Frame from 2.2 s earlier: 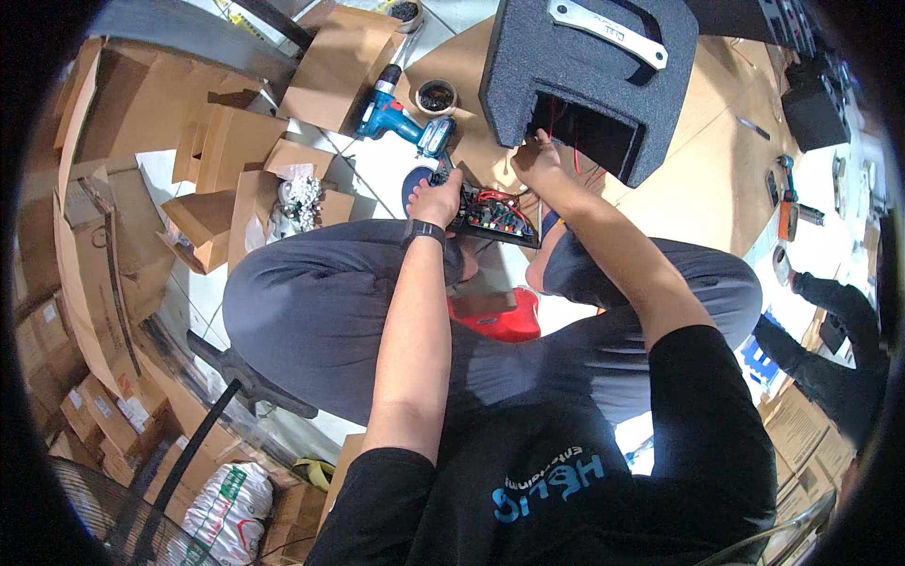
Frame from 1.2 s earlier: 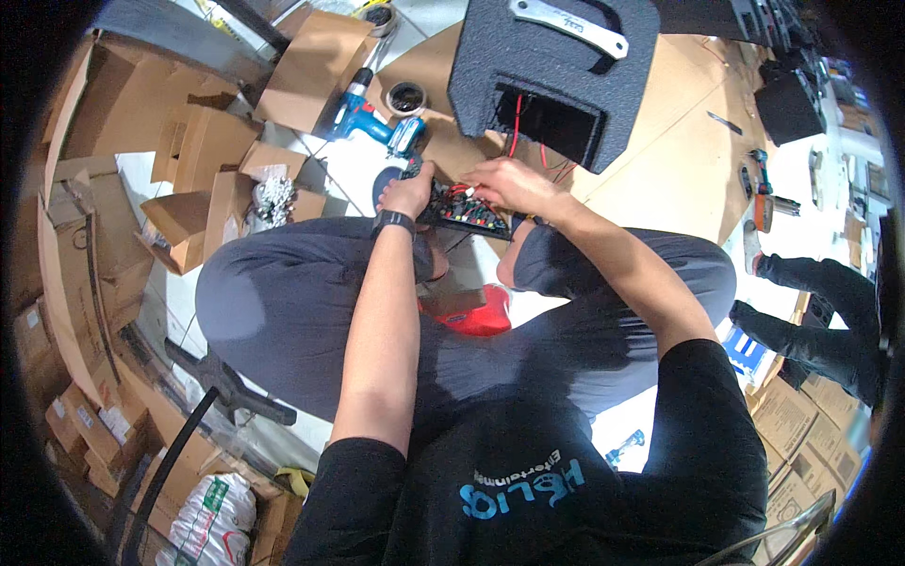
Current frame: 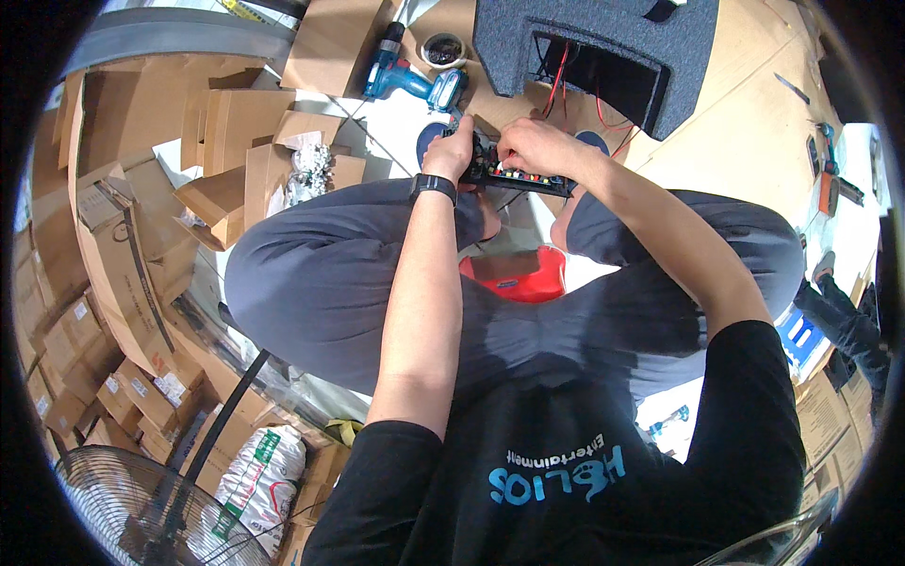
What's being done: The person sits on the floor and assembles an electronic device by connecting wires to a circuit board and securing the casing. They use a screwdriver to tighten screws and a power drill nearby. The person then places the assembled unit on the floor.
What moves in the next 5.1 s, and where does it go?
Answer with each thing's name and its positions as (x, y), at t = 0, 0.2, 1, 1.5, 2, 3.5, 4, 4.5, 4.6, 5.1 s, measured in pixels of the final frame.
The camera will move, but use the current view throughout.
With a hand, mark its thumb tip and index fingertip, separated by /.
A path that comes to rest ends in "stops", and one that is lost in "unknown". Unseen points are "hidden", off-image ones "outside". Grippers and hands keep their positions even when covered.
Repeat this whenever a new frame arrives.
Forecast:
black amplifier module with circuit board and control panel: (511, 166) (511, 168) (514, 169) (517, 174) (523, 173) (524, 175) (525, 174) (524, 185) (520, 183) (529, 177)
left hand: (469, 119)/(443, 145) (471, 117)/(446, 144) (477, 117)/(449, 144) (483, 124)/(446, 135) (488, 125)/(455, 136) (491, 123)/(454, 135) (488, 125)/(450, 133) (502, 145)/(454, 149) (494, 145)/(458, 147) (480, 150)/(491, 163)
right hand: (507, 167)/(508, 161) (507, 166)/(509, 161) (509, 168)/(509, 162) (513, 173)/(514, 167) (520, 177)/(522, 171) (524, 174)/(520, 165) (521, 174)/(523, 162) (547, 179)/(540, 175) (567, 202)/(564, 191) (590, 195)/(594, 177)

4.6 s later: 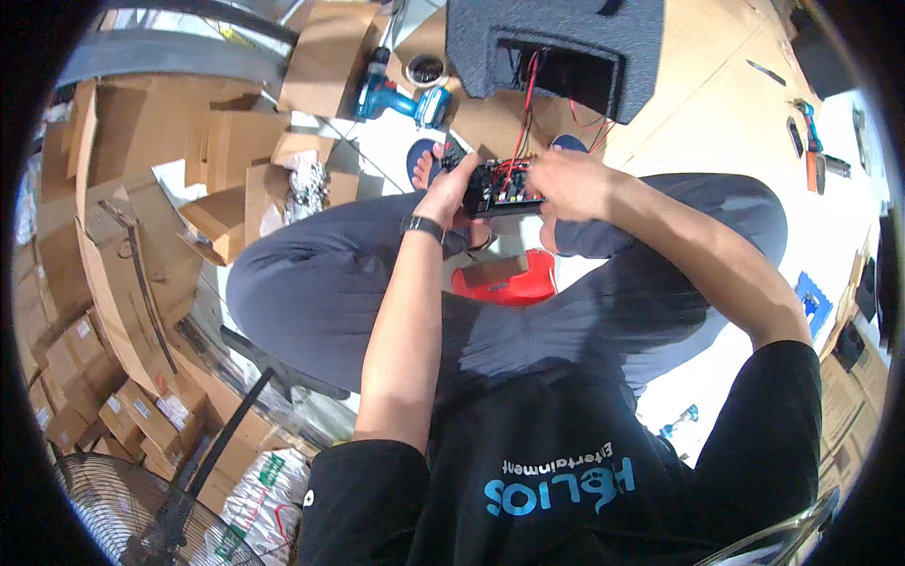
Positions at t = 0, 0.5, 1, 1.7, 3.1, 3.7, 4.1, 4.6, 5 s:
black amplifier module with circuit board and control panel: (503, 187) (504, 176) (496, 178) (476, 176) stops
red power wire with plug connector: (584, 123) (584, 123) (587, 119) (583, 131) (560, 109) (549, 103) (550, 99) (562, 103) (572, 106)
left hand: (477, 154)/(445, 161) (463, 157)/(475, 171) (481, 166)/(486, 174) (470, 201)/(478, 202) (483, 156)/(482, 157) (504, 160)/(507, 149) (512, 159)/(514, 149) stops
right hand: (549, 199)/(545, 190) (573, 194)/(576, 178) (565, 154)/(588, 154) (551, 155)/(565, 166) (527, 118)/(528, 116) (510, 136)/(518, 124) (515, 136)/(524, 125) (522, 127)/(535, 120) (521, 131)/(541, 124)

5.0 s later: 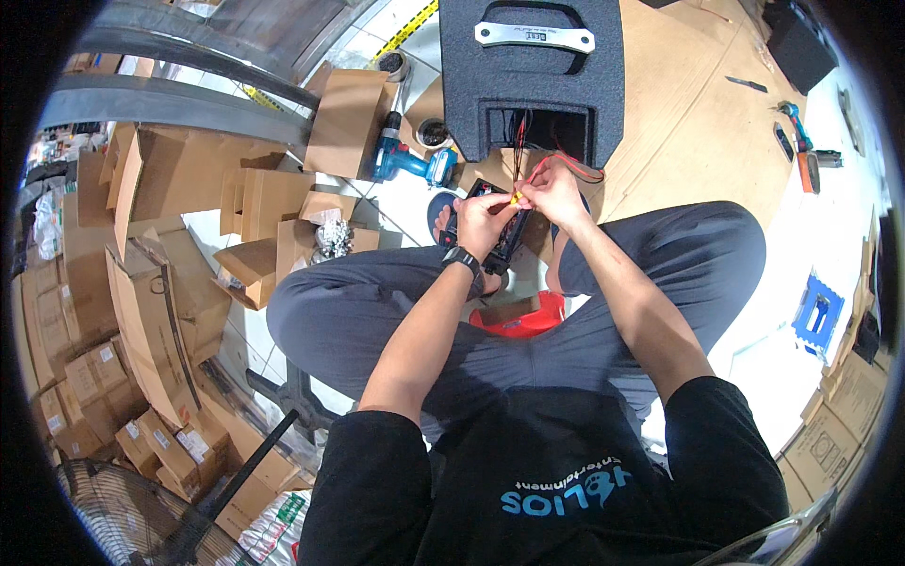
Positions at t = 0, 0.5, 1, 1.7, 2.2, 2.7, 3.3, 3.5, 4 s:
red power wire with plug connector: (561, 157) (566, 166) (569, 167) (573, 177) (573, 177) (580, 170) (589, 158) (589, 155) (573, 163)
left hand: (517, 206)/(513, 197) (519, 206)/(515, 201) (520, 206)/(516, 198) (515, 209)/(511, 201) (464, 219)/(456, 192) (439, 239)/(434, 227) (448, 220)/(438, 211) (452, 220)/(442, 212) (457, 210)/(445, 201)
right hand: (519, 184)/(537, 176) (513, 185)/(528, 184) (512, 184)/(528, 187) (506, 193)/(520, 195) (504, 188)/(511, 190) (517, 183)/(523, 186) (531, 165)/(533, 171) (541, 163)/(544, 170) (543, 205)/(554, 211)

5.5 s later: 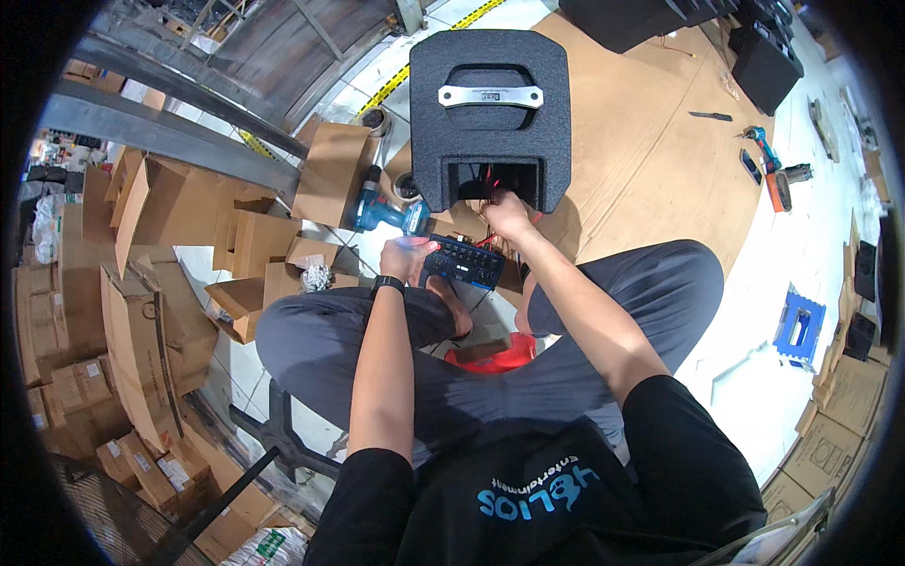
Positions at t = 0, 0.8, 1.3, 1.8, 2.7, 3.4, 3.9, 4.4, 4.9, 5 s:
black amplifier module with circuit board and control panel: (462, 260) (470, 254) (468, 257) (466, 259) (467, 268) (494, 260) (495, 245) (494, 238) stops
red and black wire with white connector: (489, 188) (488, 185) (488, 206) (488, 206) (474, 203) (483, 188) (480, 183) stops
red power wire with plug connector: (530, 218) (530, 218) (515, 210) (508, 213) (484, 199) (490, 183) (485, 174) (484, 187) stops
left hand: (431, 245)/(422, 244) (441, 237)/(432, 237) (439, 239)/(432, 236) (434, 239)/(431, 241) (447, 241)/(436, 255) (470, 238)/(450, 246) (465, 219)/(457, 240) (465, 211)/(461, 231) (455, 213)/(459, 232) (451, 213)/(458, 231)
right hand: (487, 208)/(485, 200) (488, 198)/(480, 191) (518, 219)/(526, 215) (504, 222)/(510, 219) (474, 219)/(469, 222) (489, 208)/(490, 206) (491, 190)/(493, 185) (512, 237)/(502, 203) (506, 282)/(543, 232) (500, 277)/(535, 235)

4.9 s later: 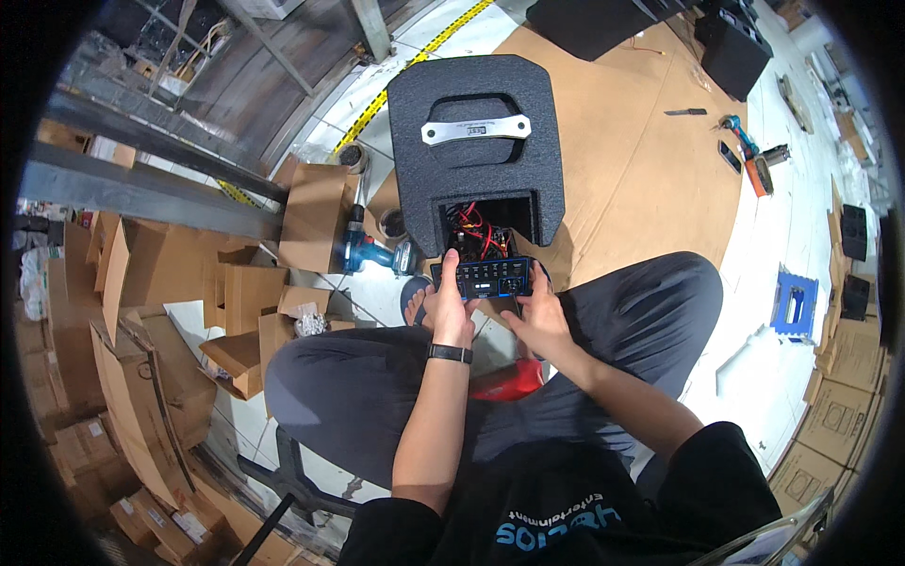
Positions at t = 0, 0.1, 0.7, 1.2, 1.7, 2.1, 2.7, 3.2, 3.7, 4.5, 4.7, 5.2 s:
black amplifier module with circuit board and control panel: (489, 275) (487, 275) (490, 270) (497, 262) (491, 251) (488, 231) (485, 203) (481, 177) stops
left hand: (448, 252)/(453, 269) (443, 253)/(452, 268) (450, 249)/(458, 265) (461, 240)/(467, 258) (457, 235)/(465, 247) (453, 222)/(457, 228) (464, 238)/(456, 227) (455, 220)/(389, 200) (450, 211)/(439, 159) stops
right hand: (506, 314)/(538, 260) (500, 311)/(530, 264) (512, 291)/(521, 273) (519, 281)/(526, 266) (515, 266)/(522, 258) (516, 249)/(522, 250) (516, 249)/(569, 205) (512, 221)/(519, 130) (506, 206)/(527, 117) (504, 208)/(525, 123) (511, 211)/(522, 124) unknown

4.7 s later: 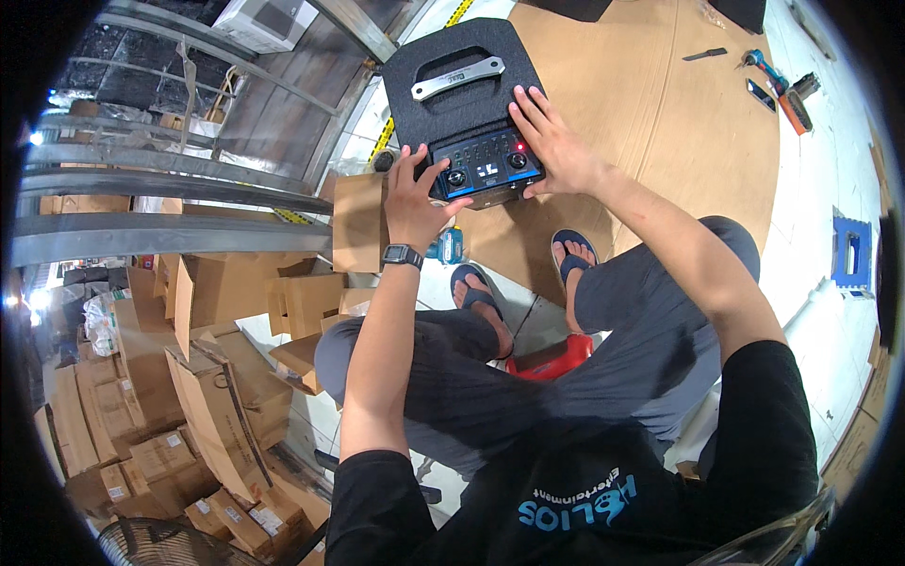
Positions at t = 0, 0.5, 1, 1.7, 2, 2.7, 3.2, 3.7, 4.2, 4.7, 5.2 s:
black amplifier module with circuit board and control panel: (485, 166) (485, 166) (485, 166) (485, 166) (482, 143) (495, 119) (469, 74) (452, 58) (441, 43) (474, 82) (502, 137)
black speaker cabinet with silver handle: (465, 110) (465, 110) (465, 110) (465, 110) (466, 105) (476, 99) (471, 86) (470, 81) (464, 78) (462, 77) (473, 93)
left hand: (465, 201)/(445, 163) (465, 199)/(444, 160) (463, 195)/(442, 155) (467, 198)/(440, 146) (462, 188)/(429, 117) (475, 163)/(439, 98) (448, 117)/(403, 58) (430, 101)/(395, 41) (429, 84)/(380, 42) (471, 140)/(410, 87) (489, 187)/(446, 145)

